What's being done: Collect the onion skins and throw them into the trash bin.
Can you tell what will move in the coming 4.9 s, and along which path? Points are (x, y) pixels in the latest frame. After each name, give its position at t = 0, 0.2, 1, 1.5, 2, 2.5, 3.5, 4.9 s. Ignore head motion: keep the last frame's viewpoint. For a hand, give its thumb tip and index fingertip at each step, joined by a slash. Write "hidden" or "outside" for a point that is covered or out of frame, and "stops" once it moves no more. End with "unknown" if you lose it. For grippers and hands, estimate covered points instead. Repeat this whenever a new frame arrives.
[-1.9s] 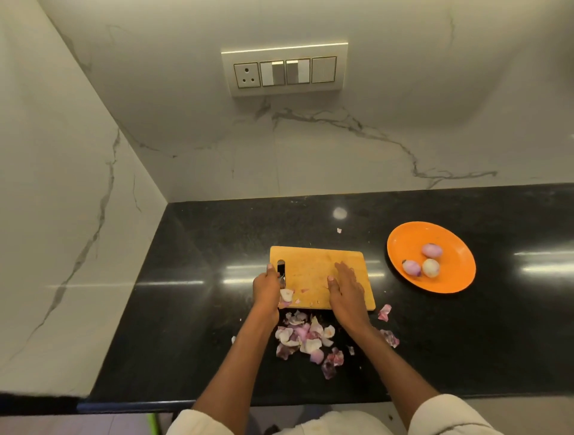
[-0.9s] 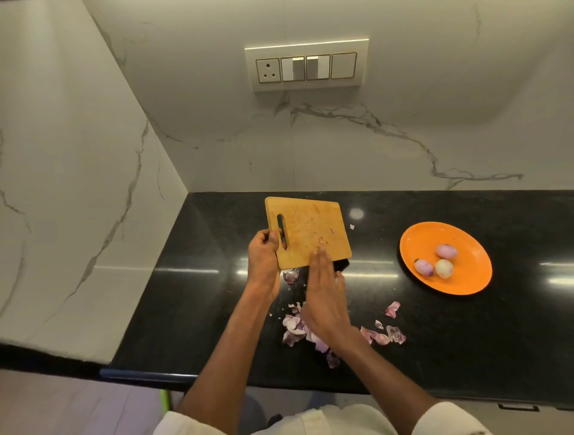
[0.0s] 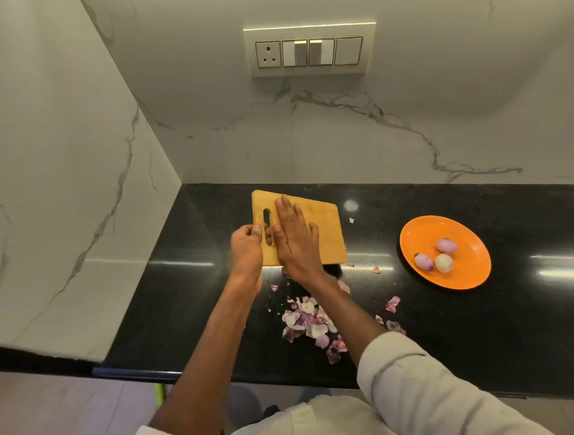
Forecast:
wooden cutting board: (300, 230) (285, 228) (265, 208) (280, 208) (310, 223) (343, 241) stops
pile of onion skins: (310, 322) (310, 322) (310, 322) (310, 322) (308, 325) (312, 319) (292, 317) (299, 306)
left hand: (253, 226)/(269, 230) (238, 224)/(253, 225) (233, 232)/(237, 223) (243, 223)/(250, 216) (271, 231)/(279, 226) (302, 241)/(310, 243) (292, 275)/(290, 255) (290, 347)/(275, 290)
right hand: (282, 224)/(288, 200) (319, 235)/(332, 225) (346, 226)/(356, 213) (299, 266)/(293, 247) (310, 285)/(309, 264) (377, 305)/(386, 284) (299, 295)/(300, 274) (297, 345)/(313, 298)

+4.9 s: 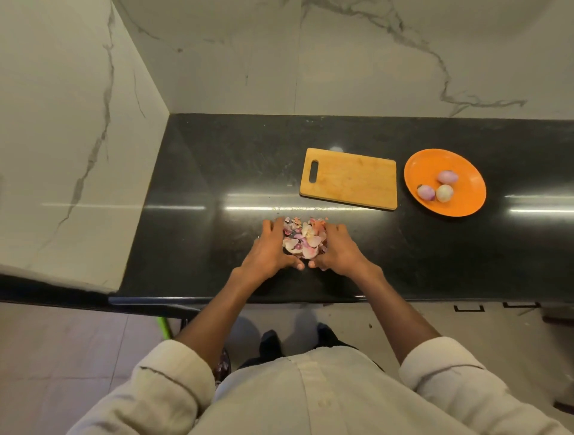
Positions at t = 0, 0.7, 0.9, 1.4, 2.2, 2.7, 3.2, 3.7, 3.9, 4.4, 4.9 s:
pile of onion skins: (304, 238) (290, 229) (260, 226) (166, 349) (190, 373) (217, 370) stops
small onion skin scraps: hidden hidden (307, 224) (307, 224) (307, 224) (307, 224) (307, 224) (296, 232) (302, 236) (291, 237) (293, 237)
left hand: (303, 270)/(285, 221) (293, 242)/(288, 230) (268, 244)/(255, 234) (159, 372)/(145, 367) (168, 409)/(156, 393) (128, 372)/(134, 369) (249, 271)/(237, 250) (292, 234)/(288, 219) (273, 225)/(260, 212) (280, 229)/(274, 211) (283, 228)/(272, 210)
right hand: (310, 269)/(321, 228) (296, 225)/(286, 224) (267, 230)/(254, 227) (158, 367)/(143, 366) (181, 376)/(175, 369) (161, 348)/(145, 351) (290, 262)/(282, 245) (306, 240)/(315, 219) (328, 226)/(342, 210) (326, 210)/(335, 190) (341, 223)/(358, 205)

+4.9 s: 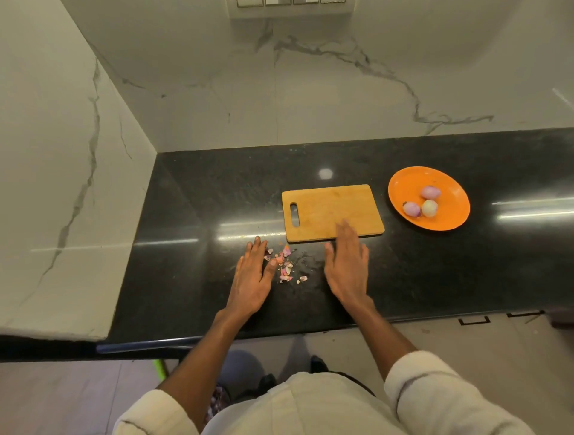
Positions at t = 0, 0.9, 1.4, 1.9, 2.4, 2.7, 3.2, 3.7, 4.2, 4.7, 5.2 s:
small onion skin scraps: (284, 265) (263, 264) (276, 277) (273, 276) (269, 276) (274, 277) (261, 278) (276, 284) (266, 272) (269, 284) (211, 332)
left hand: (273, 258)/(262, 239) (239, 274)/(231, 255) (239, 278)/(242, 258) (229, 283)/(232, 273) (231, 281)/(234, 270) (236, 284)/(237, 269) (235, 282)/(230, 261) (274, 302)/(252, 267) (263, 290)/(262, 267) (265, 287)/(266, 285) (203, 335)/(200, 334)
right hand: (331, 247)/(346, 228) (266, 252)/(269, 231) (292, 274)/(301, 252) (247, 257)/(242, 239) (275, 282)/(277, 255) (281, 294)/(284, 277) (262, 272)/(246, 255) (295, 290)/(294, 261) (272, 276)/(264, 266) (271, 284)/(267, 282) (207, 338)/(202, 331)

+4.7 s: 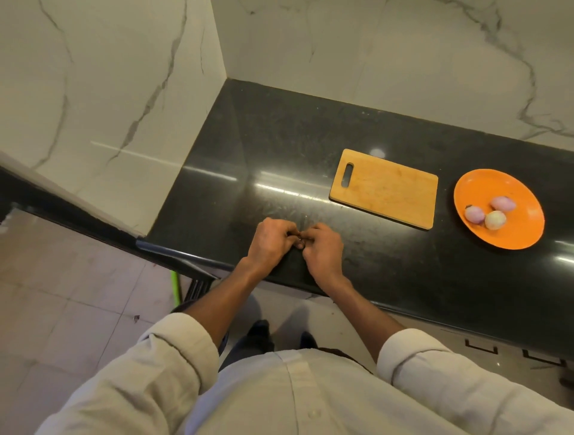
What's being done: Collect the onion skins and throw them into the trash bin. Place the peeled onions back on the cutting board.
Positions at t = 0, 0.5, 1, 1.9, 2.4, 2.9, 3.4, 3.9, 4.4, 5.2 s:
small onion skin scraps: (300, 240) (236, 265) (160, 345) (164, 346) hidden hidden hidden hidden hidden hidden
left hand: (297, 242)/(297, 240) (230, 265)/(227, 263) (159, 349)/(152, 349) (147, 339)/(151, 328) (218, 260)/(220, 243) (247, 248)/(248, 232) (235, 259)/(236, 246) (178, 318)/(184, 312) (138, 352)/(145, 347) (186, 295)/(194, 289)
right hand: (303, 241)/(300, 238) (232, 269)/(229, 261) (159, 346)/(152, 343) (176, 328)/(167, 326) (261, 265)/(255, 252) (259, 266)/(271, 240) (286, 276)/(275, 265) (205, 309)/(195, 308) (174, 338)/(164, 336) (223, 289)/(214, 287)

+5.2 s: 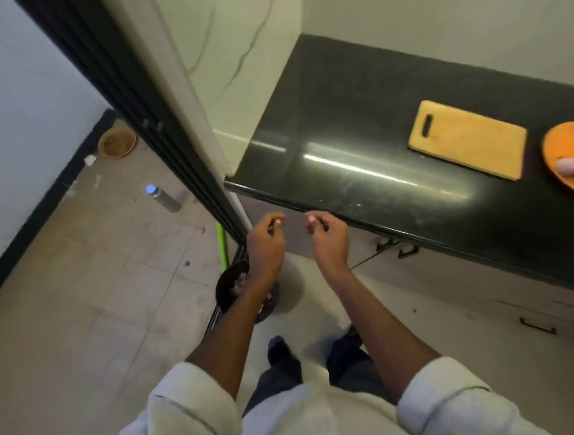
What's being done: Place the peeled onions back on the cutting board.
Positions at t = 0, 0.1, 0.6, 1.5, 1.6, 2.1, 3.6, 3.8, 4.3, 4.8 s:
wooden cutting board: (468, 140) (468, 140) (468, 140) (468, 149) (472, 152) stops
white peeled onion: outside outside outside outside outside outside (462, 135) stops
purple onion with dark tip: (566, 167) (566, 167) (566, 167) (566, 167) (566, 167) (566, 167) hidden (570, 166) (558, 145) (492, 145)
left hand: (277, 226)/(283, 222) (309, 207)/(317, 206) (477, 164)/(459, 146) (483, 166)/(473, 145) (509, 168)/(503, 148) (526, 164)/(513, 146) (512, 149)/(515, 126) (529, 174)/(522, 149) (527, 171)/(530, 149) (437, 157)/(424, 134)
right hand: (312, 223)/(304, 220) (348, 210)/(338, 200) (493, 169)/(500, 153) (542, 171)/(551, 157) outside outside (565, 152)/(573, 136) (573, 164)/outside (555, 145)/(558, 136) (494, 145)/(496, 136)

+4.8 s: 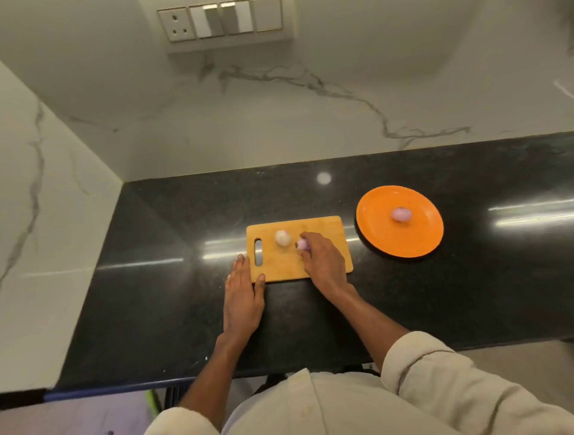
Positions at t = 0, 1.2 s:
left hand: (260, 275)/(244, 255) (357, 279)/(348, 248)
right hand: (302, 246)/(303, 234) (398, 220)/(399, 204)

